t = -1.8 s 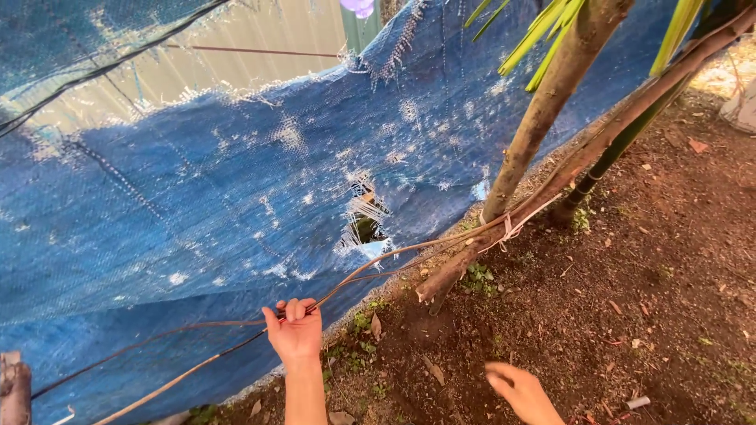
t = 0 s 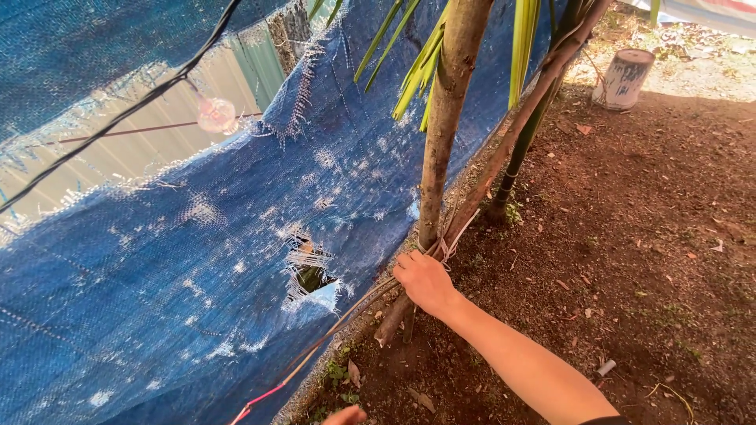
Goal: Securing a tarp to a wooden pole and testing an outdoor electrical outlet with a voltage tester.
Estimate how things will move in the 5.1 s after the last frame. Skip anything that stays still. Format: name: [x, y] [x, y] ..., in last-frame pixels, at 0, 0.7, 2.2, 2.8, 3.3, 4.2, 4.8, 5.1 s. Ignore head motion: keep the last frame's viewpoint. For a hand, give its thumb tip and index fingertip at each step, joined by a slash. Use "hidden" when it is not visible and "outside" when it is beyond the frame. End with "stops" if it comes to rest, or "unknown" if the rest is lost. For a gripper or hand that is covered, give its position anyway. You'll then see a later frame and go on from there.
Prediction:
thin dark brown cable: [325, 336] [360, 319] [379, 311] [386, 309] [396, 296] [425, 341] [479, 322] [489, 316]
tan cable with pink tape splice: [289, 378] [355, 326] [373, 316] [342, 379] [335, 362] [368, 342] stops
right hand: [410, 269]/[403, 275] [413, 277]/[406, 281] [459, 280]/[452, 270] [486, 206]/[477, 200] [478, 198]/[475, 195] [491, 200]/[489, 191] [516, 238]/[508, 250] [513, 257]/[508, 270]

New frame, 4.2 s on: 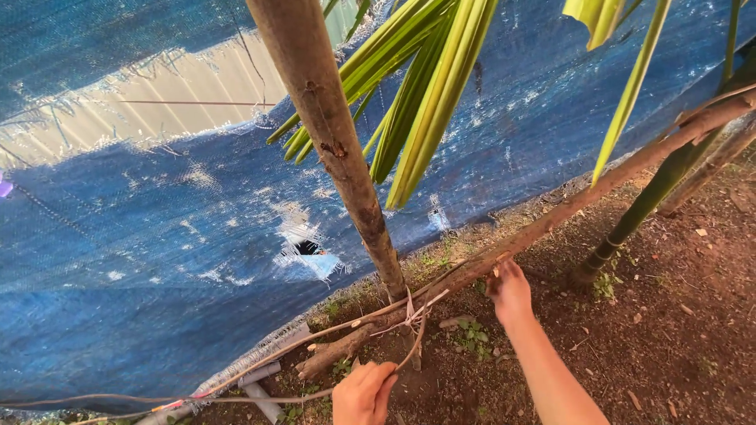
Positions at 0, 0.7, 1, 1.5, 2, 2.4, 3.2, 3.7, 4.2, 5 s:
thin dark brown cable: [325, 393] [412, 401] [421, 401] [447, 387] [445, 388] [463, 403] [352, 419] [346, 401] [347, 401] [324, 386]
left hand: [394, 374]/[393, 370] [391, 421]/[391, 423] [406, 423]/[408, 415] [436, 402]/[446, 414] [435, 403]/[444, 413] [458, 404]/[463, 397] [454, 422]/outside [446, 406]/[445, 406] [437, 385]/[435, 386] [383, 323]/[383, 334]
right hand: [501, 271]/[509, 259] [487, 331]/[469, 341] [472, 351]/[458, 364] [478, 379]/[469, 365] [485, 380]/[479, 362] [473, 402]/[471, 403] [469, 415]/outside [463, 392]/[468, 410] [454, 382]/[464, 394] [458, 389]/[449, 389]

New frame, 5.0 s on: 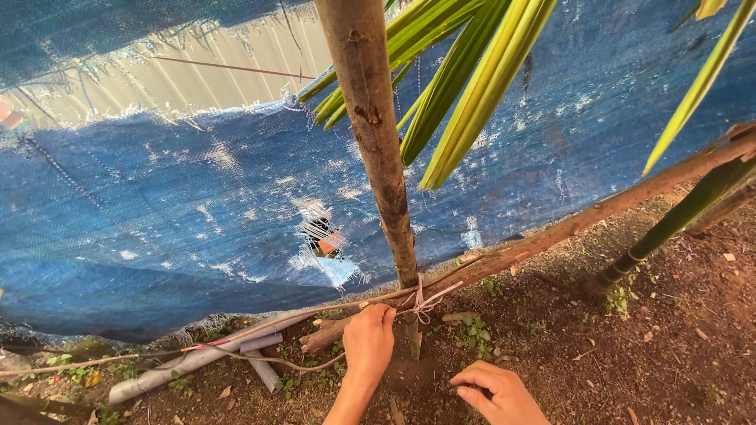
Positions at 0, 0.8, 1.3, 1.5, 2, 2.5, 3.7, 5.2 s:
thin dark brown cable: [325, 365] [327, 356] [324, 344] [323, 343] [319, 346] [318, 335] [331, 339] [309, 330]
left hand: [390, 310]/[388, 320] [400, 304]/[395, 319] [397, 300]/[391, 316] [392, 301]/[387, 320] [379, 306]/[381, 323] [374, 302]/[383, 309] [404, 300]/[399, 306] [361, 305]/[369, 311]
right hand: [459, 385]/[450, 384] [458, 393]/[449, 393] [467, 346]/[460, 342] [466, 338]/[459, 334] [464, 341]/[458, 337] [458, 329]/[453, 322] [445, 297]/[444, 286] [443, 292]/[434, 287]

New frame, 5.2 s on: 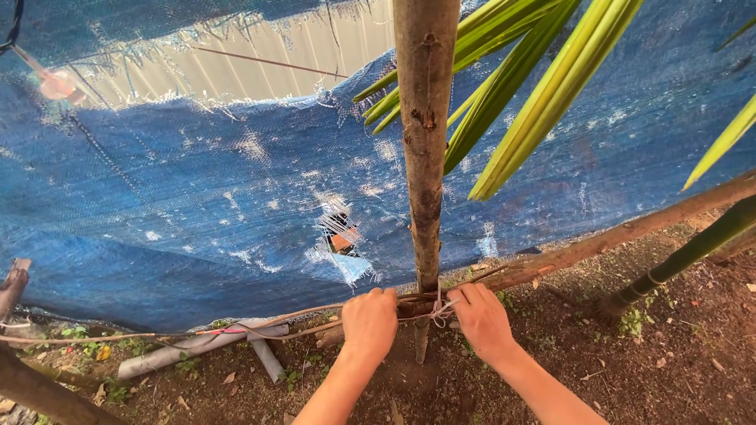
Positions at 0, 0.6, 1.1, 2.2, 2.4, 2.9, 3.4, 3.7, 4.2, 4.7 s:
thin dark brown cable: [325, 327] [326, 334] [328, 324] [325, 323] [324, 327] [331, 324] [304, 310] [281, 306] [279, 305] [290, 304]
left hand: [378, 307]/[386, 314] [386, 308]/[392, 320] [383, 307]/[393, 314] [384, 302]/[388, 312] [385, 303]/[386, 315] [394, 303]/[399, 310] [384, 300]/[384, 300] [358, 312]/[357, 306] [365, 297]/[362, 299] [381, 298]/[385, 285]
right hand: [461, 301]/[453, 295] [458, 297]/[457, 300] [465, 300]/[456, 291] [460, 296]/[454, 287] [458, 296]/[459, 304] [472, 291]/[458, 282] [561, 257]/[559, 250] stops

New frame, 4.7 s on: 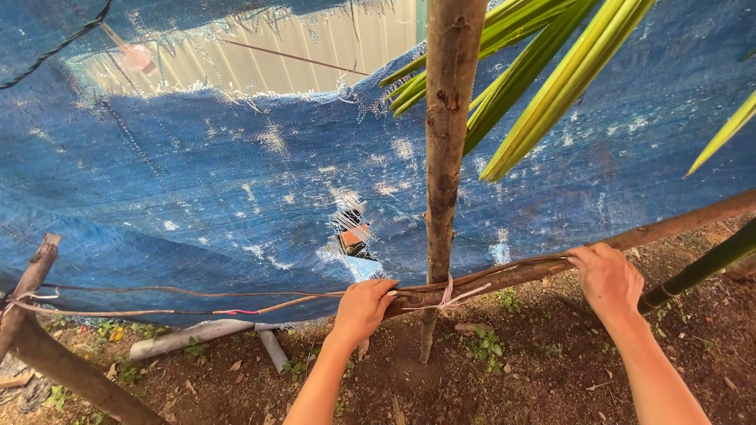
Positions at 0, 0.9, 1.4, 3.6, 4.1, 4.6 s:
thin dark brown cable: [301, 294] [307, 292] [310, 317] [310, 317] hidden hidden
tan cable with pink tape splice: [269, 309] [231, 313] [256, 342] [256, 342] hidden hidden
left hand: [391, 293]/[395, 281] [378, 295]/[382, 295] [392, 316]/[394, 289] unknown
right hand: [572, 262]/[569, 255] [572, 279]/[575, 274] [574, 279]/[576, 276] outside outside outside

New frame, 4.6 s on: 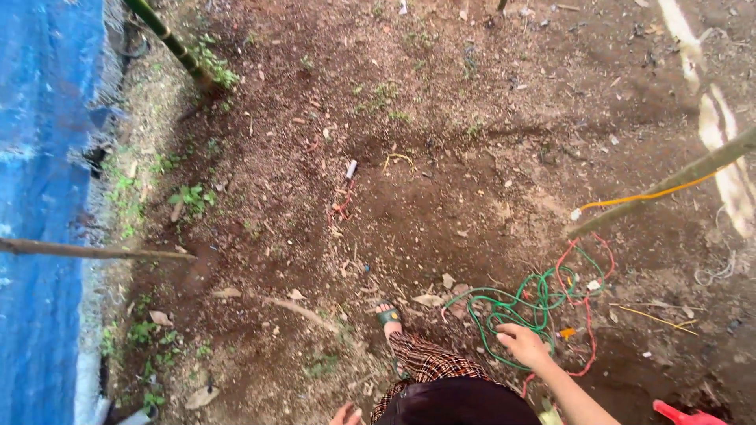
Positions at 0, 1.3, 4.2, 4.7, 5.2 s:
left hand: [366, 401]/[355, 400] outside outside outside outside
right hand: [498, 334]/[494, 329] [683, 318]/[661, 306] [696, 421]/[689, 421] outside outside

